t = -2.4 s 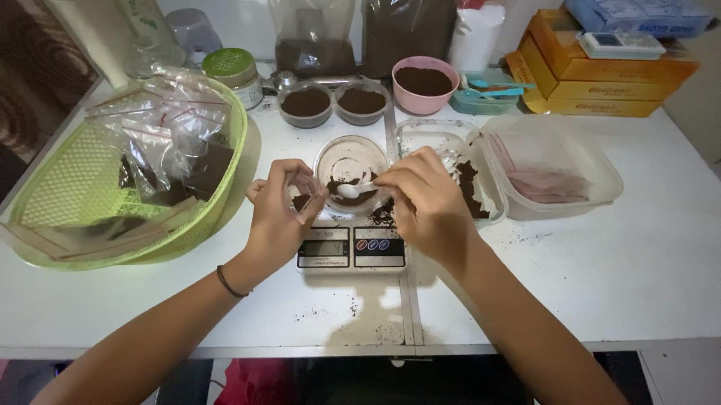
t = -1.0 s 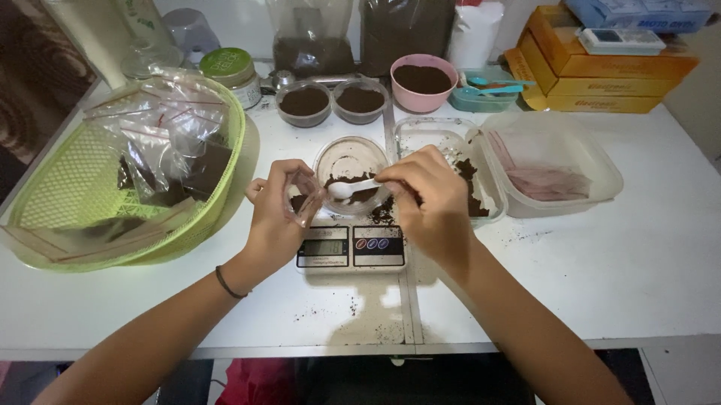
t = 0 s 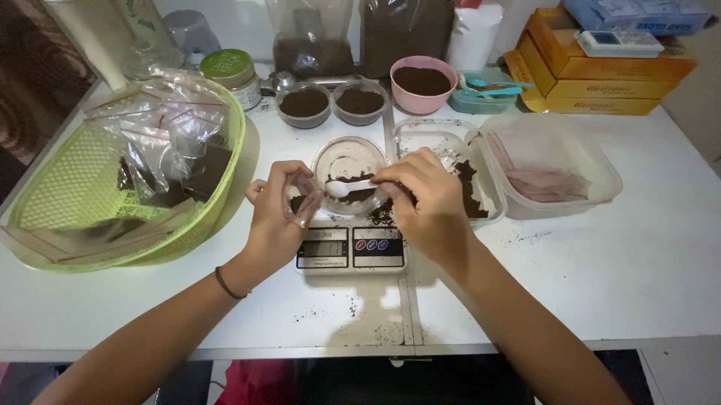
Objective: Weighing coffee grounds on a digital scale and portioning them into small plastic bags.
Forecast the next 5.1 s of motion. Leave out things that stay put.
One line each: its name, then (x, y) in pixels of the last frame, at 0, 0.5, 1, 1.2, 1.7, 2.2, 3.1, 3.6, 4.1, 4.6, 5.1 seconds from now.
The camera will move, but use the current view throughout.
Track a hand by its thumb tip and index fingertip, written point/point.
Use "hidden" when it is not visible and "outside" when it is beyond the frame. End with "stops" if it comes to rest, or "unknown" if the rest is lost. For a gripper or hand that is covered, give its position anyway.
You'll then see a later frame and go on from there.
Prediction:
white plastic spoon: (355, 186) (355, 178) (362, 177) (381, 178) (369, 184) (360, 179) (359, 179) (378, 184) (355, 193) (356, 175) (327, 190)
left hand: (331, 197)/(301, 168) (333, 199)/(303, 170) (333, 200)/(305, 172) (327, 199)/(312, 180) (329, 196)/(314, 183) (330, 198)/(314, 179) (335, 204)/(317, 179) (332, 200)/(317, 184) (328, 197)/(312, 180) stops
right hand: (379, 178)/(372, 185) (379, 174)/(375, 174) (379, 173)/(382, 175) (399, 160)/(404, 174) (398, 168)/(395, 181) (396, 163)/(389, 176) (375, 178)/(378, 176) (396, 161)/(397, 177) (378, 194)/(381, 201) (384, 178)/(378, 187) (358, 214)/(357, 205)

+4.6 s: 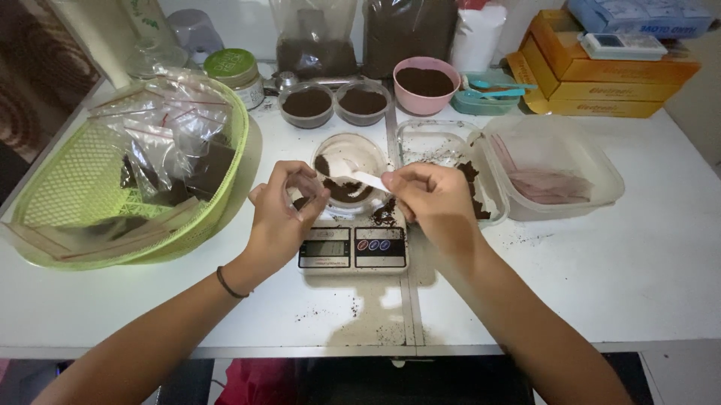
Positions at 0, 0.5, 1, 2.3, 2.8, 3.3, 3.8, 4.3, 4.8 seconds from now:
white plastic spoon: (358, 175) (330, 190) (344, 193) (352, 191) (337, 196) (321, 204) (349, 186) (341, 186) (344, 190)
right hand: (387, 178)/(380, 188) (361, 214)/(360, 205) (359, 209)/(360, 207) (365, 198)/(366, 208) (355, 211)/(356, 216) (339, 238)/(342, 236) (358, 211)/(360, 210) (359, 219)/(359, 215) (357, 212)/(359, 210)

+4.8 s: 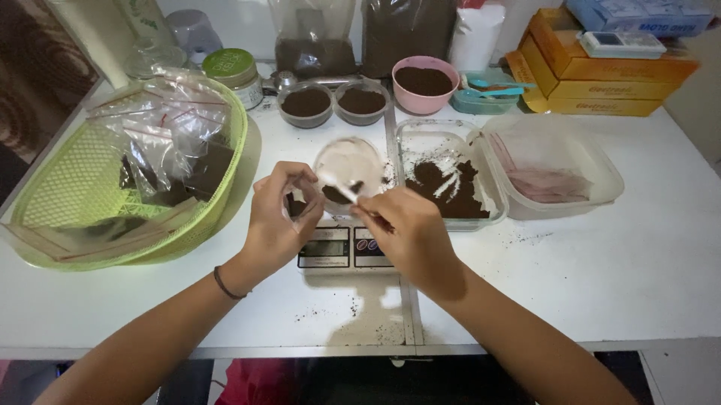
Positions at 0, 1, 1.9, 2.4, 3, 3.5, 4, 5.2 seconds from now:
white plastic spoon: (342, 189) (355, 195) (341, 190) (328, 199) (337, 190) (346, 189) (364, 203) (391, 174)
left hand: (323, 199)/(316, 182) (321, 193)/(308, 175) (322, 189)/(307, 175) (319, 197)/(307, 174) (319, 193)/(305, 175) (312, 195)/(308, 178) (309, 185)/(298, 174) (311, 188)/(300, 176)
right hand: (356, 211)/(358, 210) (368, 216)/(377, 219) (355, 203)/(359, 213) (342, 220)/(350, 224) (353, 221)/(354, 223) (358, 215)/(359, 213) (361, 206)/(365, 209) (391, 169)/(391, 180)

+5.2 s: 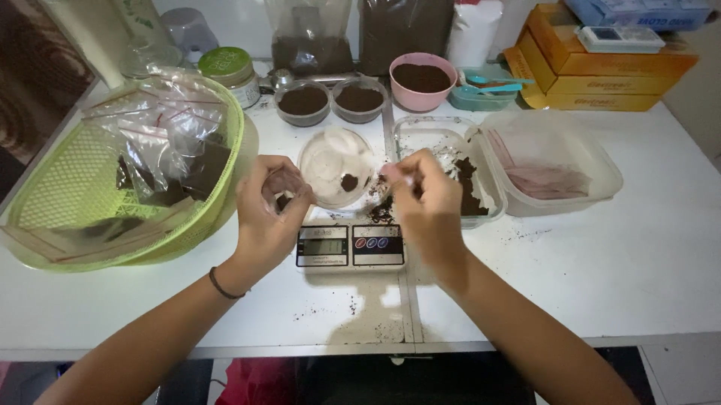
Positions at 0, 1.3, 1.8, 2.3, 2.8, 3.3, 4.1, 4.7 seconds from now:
white plastic spoon: (389, 172) (425, 61) (390, 59) (350, 86) (353, 115) (365, 113) (396, 98) (353, 167)
clear round plastic bowl: (337, 168) (311, 133) (272, 136) (256, 156) (263, 161) (269, 160) (354, 158) (350, 153)
small zip bag of coffee grounds: (282, 198) (295, 207) (291, 215) (294, 231) (292, 228) (292, 228) (259, 207) (273, 198)
left hand: (308, 187)/(297, 175) (330, 212)/(320, 184) (324, 213)/(325, 192) (300, 227)/(319, 189) (297, 226)/(316, 188) (301, 227)/(320, 190) (263, 191)/(278, 161) (258, 174)/(282, 139)
right hand: (389, 167)/(389, 178) (370, 132)/(385, 127) (335, 130)/(371, 136) (317, 148)/(336, 149) (321, 158)/(335, 151) (324, 156)/(360, 173) (392, 157)/(397, 152) (359, 144)/(393, 146)

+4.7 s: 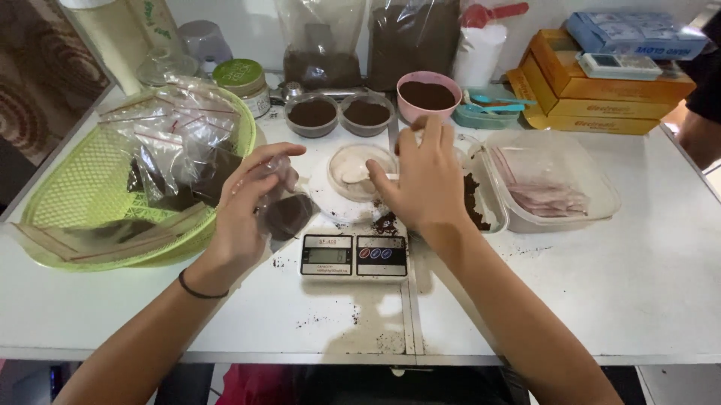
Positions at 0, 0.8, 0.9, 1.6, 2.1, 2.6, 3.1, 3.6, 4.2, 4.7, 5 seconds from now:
white plastic spoon: (363, 178) hidden hidden hidden hidden hidden hidden hidden hidden (339, 183) (339, 183)
small zip bag of coffee grounds: (285, 205) (315, 189) (320, 182) (337, 182) (330, 194) (324, 206) (318, 204) (319, 209) (318, 210) (323, 212) (330, 215)
left hand: (272, 182)/(296, 149) (358, 217)/(330, 162) (326, 203)/(310, 174) (320, 198)/(319, 180) (308, 182)/(298, 175) (303, 180)/(301, 175) (285, 173)/(286, 167) (286, 178)/(289, 172) (286, 177)/(287, 174) (298, 184)/(301, 181) (307, 188)/(309, 184)
right hand: (369, 155)/(401, 158) (339, 208)/(342, 203) (340, 204)/(343, 203) (350, 190)/(348, 197) (362, 188)/(356, 194) (359, 182)/(357, 186) (360, 183)/(357, 177) (359, 185)/(358, 178) (351, 189)/(351, 184) (351, 194)/(351, 189) (355, 195)/(355, 188)

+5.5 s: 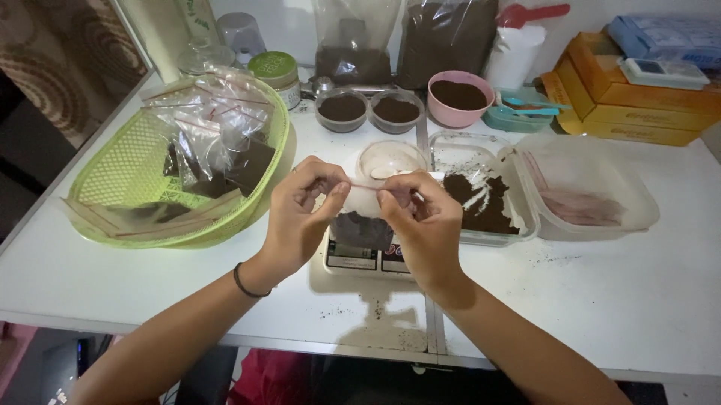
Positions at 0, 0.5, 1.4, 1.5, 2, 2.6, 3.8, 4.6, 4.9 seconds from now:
small zip bag of coffee grounds: (362, 216) (363, 224) (359, 227) (360, 229) (355, 201) (361, 197) (162, 135) (185, 200) (206, 164)
small zip bag of coffee grounds: (151, 215) (151, 215) (151, 215) (151, 215) (151, 215) (151, 215) (151, 215) (125, 203) (118, 160)
left hand: (347, 183)/(348, 183) (354, 191)/(358, 188) (357, 194)/(355, 194) (354, 194)/(355, 197) (344, 182)/(340, 180) (338, 178)/(332, 179) (146, 151)/(110, 90) (64, 175)/(89, 182) (79, 138)/(57, 117)
right hand: (379, 195)/(380, 190) (371, 198)/(373, 194) (364, 196)/(371, 198) (363, 197)/(370, 200) (386, 183)/(386, 182) (398, 188)/(396, 187) (158, 90)/(159, 87) (217, 175)/(208, 189) (235, 144)/(232, 148)

